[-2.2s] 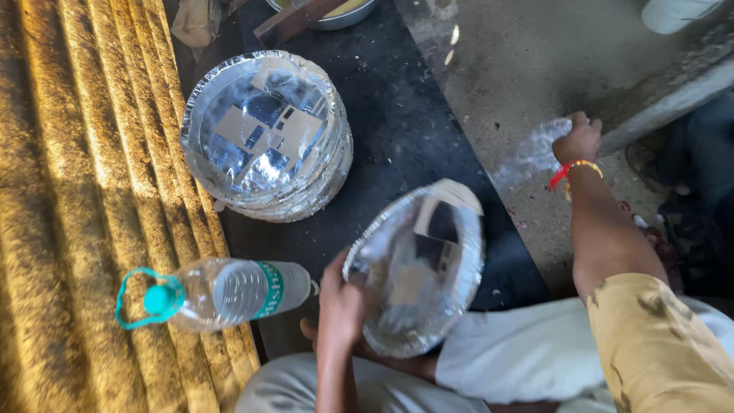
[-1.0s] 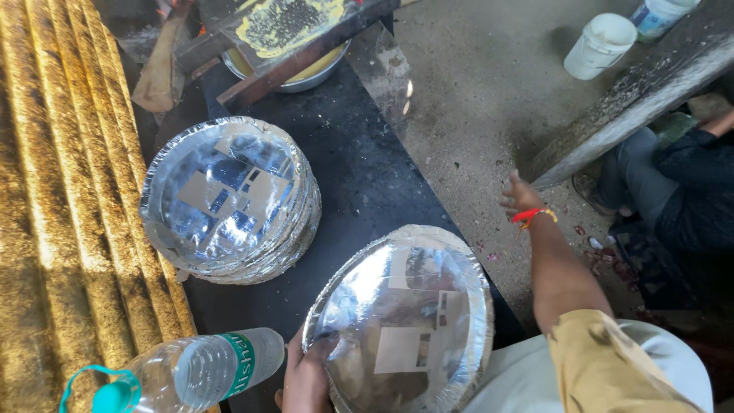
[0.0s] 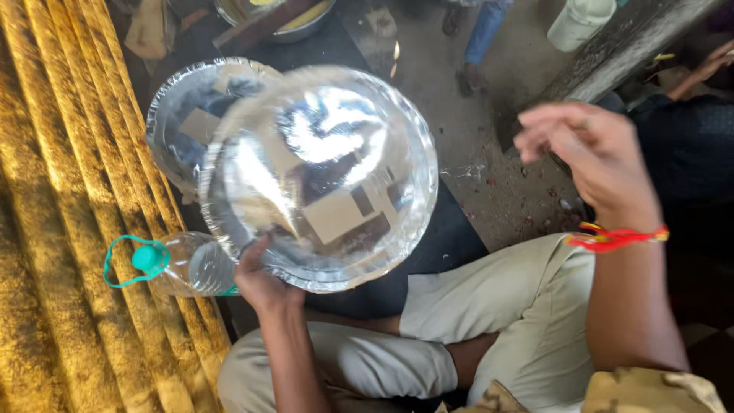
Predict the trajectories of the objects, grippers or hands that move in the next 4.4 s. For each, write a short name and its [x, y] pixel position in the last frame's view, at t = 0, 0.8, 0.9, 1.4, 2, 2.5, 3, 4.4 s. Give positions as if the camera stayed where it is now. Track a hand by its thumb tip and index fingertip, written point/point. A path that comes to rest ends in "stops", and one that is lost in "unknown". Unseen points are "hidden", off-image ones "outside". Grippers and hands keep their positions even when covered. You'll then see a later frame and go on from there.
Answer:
bunch of silver foil paper plates: [319, 179] [174, 319] [249, 247] [296, 219] [352, 216] [370, 207] [362, 224] [387, 254]
left hand: [265, 245]/[267, 231] [262, 275]/[266, 258] [260, 273]/[265, 258] [265, 264]/[273, 248] [284, 260]/[292, 249] [305, 234]/[300, 227] [424, 236]/[411, 224] [439, 264]/[438, 259]
right hand: [556, 132]/[533, 123] [438, 108]/[467, 94] [420, 121]/[442, 111] [386, 150]/[387, 138] [446, 173]/[443, 160] [434, 210]/[427, 195] [421, 242]/[412, 198] [417, 242]/[414, 202]

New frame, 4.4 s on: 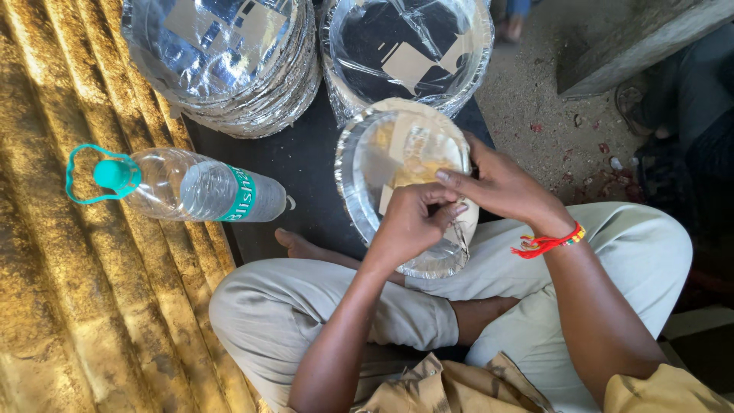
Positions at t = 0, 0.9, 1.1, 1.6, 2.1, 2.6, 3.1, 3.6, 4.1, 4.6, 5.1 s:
bunch of silver foil paper plates: [407, 184] [408, 179] [404, 181] [393, 184] [402, 185] [403, 186] [419, 181] [414, 170] [414, 167] [403, 167] [388, 169]
left hand: [462, 204]/[462, 199] [459, 197]/[456, 199] [450, 183]/[448, 190] [443, 176]/[441, 185] [446, 181]/[453, 185] [450, 181]/[450, 179] [430, 177]/[433, 177] [335, 139]/[341, 130] [356, 150]/[354, 126] [383, 158]/[367, 120] [424, 193]/[440, 168]
right hand: [444, 177]/[451, 132] [457, 191]/[458, 114] [456, 218]/[455, 121] [436, 229]/[449, 136] [450, 211]/[456, 131] [453, 192]/[480, 163] [499, 160]/[510, 163] [513, 143]/[518, 130] [487, 126]/[505, 137] [492, 151]/[505, 141] [476, 157]/[488, 158]

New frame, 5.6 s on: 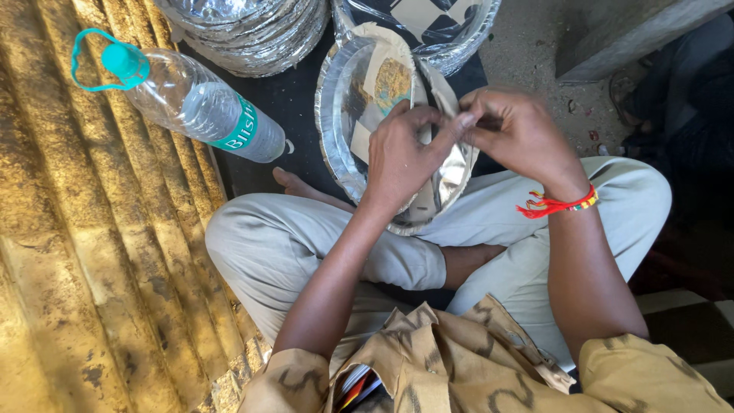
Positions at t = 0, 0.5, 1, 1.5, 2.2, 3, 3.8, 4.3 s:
bunch of silver foil paper plates: [396, 126] [392, 123] [409, 73] [509, 78] [447, 105] [441, 115] [379, 131] [396, 127]
left hand: [465, 127]/[440, 129] [408, 110]/[396, 124] [256, 78]/[251, 73] [444, 133]/[423, 149] [331, 135]/[307, 167] [445, 112]/[461, 103] [416, 106]/[421, 57] [419, 89]/[419, 51]
right hand: [460, 132]/[474, 127] [456, 120]/[480, 117] [595, 62]/[630, 27] [609, 66]/[596, 48] [629, 58]/[628, 33] [469, 151]/[483, 84] [481, 125]/[451, 99] [437, 135]/[449, 116]

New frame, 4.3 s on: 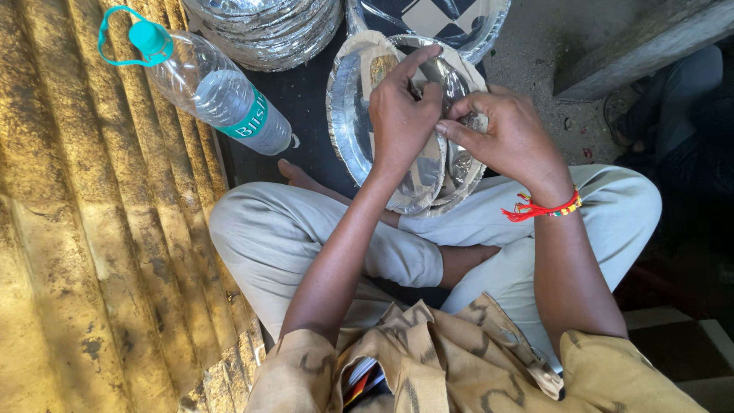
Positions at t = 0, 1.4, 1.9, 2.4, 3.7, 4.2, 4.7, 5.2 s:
bunch of silver foil paper plates: [405, 123] [402, 121] [407, 134] [405, 128] [413, 128] [416, 89] [457, 101] [425, 112]
left hand: [430, 88]/[431, 51] [445, 100]/[433, 110] [443, 120]/[438, 131] [454, 125]/[444, 136] [442, 122]/[441, 127] [267, 76]/[275, 68] unknown
right hand: [444, 132]/[456, 115] [449, 134]/[456, 121] [432, 149]/[456, 116] [446, 141]/[453, 133] [465, 130]/[484, 126] [503, 113]/[518, 113] [533, 112]/[547, 111] [505, 111]/[515, 120]

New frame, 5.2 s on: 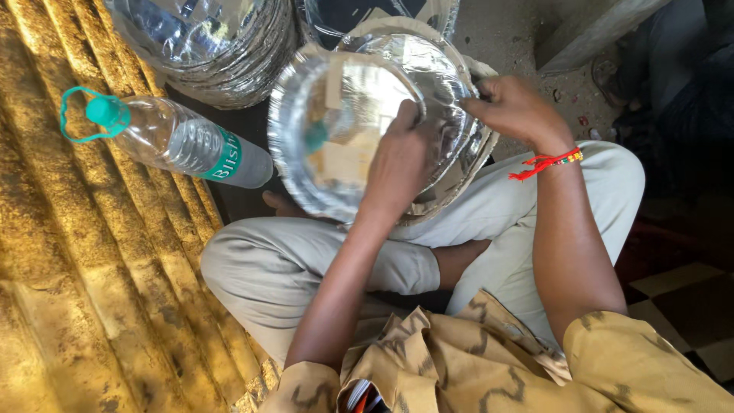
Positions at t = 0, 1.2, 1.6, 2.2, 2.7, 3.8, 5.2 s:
bunch of silver foil paper plates: [384, 120] [382, 137] stops
left hand: [416, 148]/[435, 115] [418, 131]/[418, 128] [423, 139]/[417, 135] [428, 135]/[425, 132] [428, 134]/[426, 140] [419, 127]/[422, 131] [412, 126]/[419, 128]
right hand: [463, 105]/[477, 111] [429, 104]/[437, 120] [426, 128]/[437, 116] [428, 117]/[428, 116] [429, 111]/[434, 127] [422, 112]/[425, 122] [424, 130]/[429, 119]

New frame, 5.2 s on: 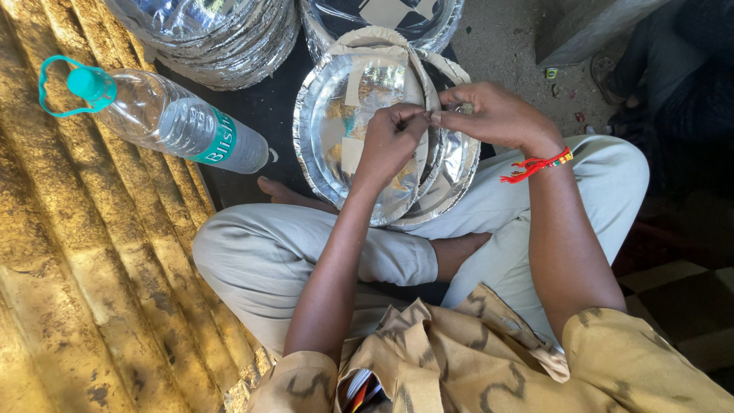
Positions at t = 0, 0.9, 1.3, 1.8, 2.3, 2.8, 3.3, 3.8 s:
bunch of silver foil paper plates: [387, 128] [383, 130] [382, 128] [386, 120] [395, 113] stops
left hand: [425, 117]/[431, 119] [419, 115]/[425, 111] [423, 112]/[427, 106] [423, 115]/[418, 113] [318, 79]/[324, 87] [392, 91]/[392, 93] [416, 99]/[412, 99] [446, 101]/[435, 109]
right hand: [436, 121]/[441, 110] [432, 117]/[439, 95] [437, 109]/[443, 97] [453, 98]/[460, 92] [469, 88]/[474, 86] [453, 90]/[462, 95] [449, 95]/[467, 77] [457, 96]/[466, 94]

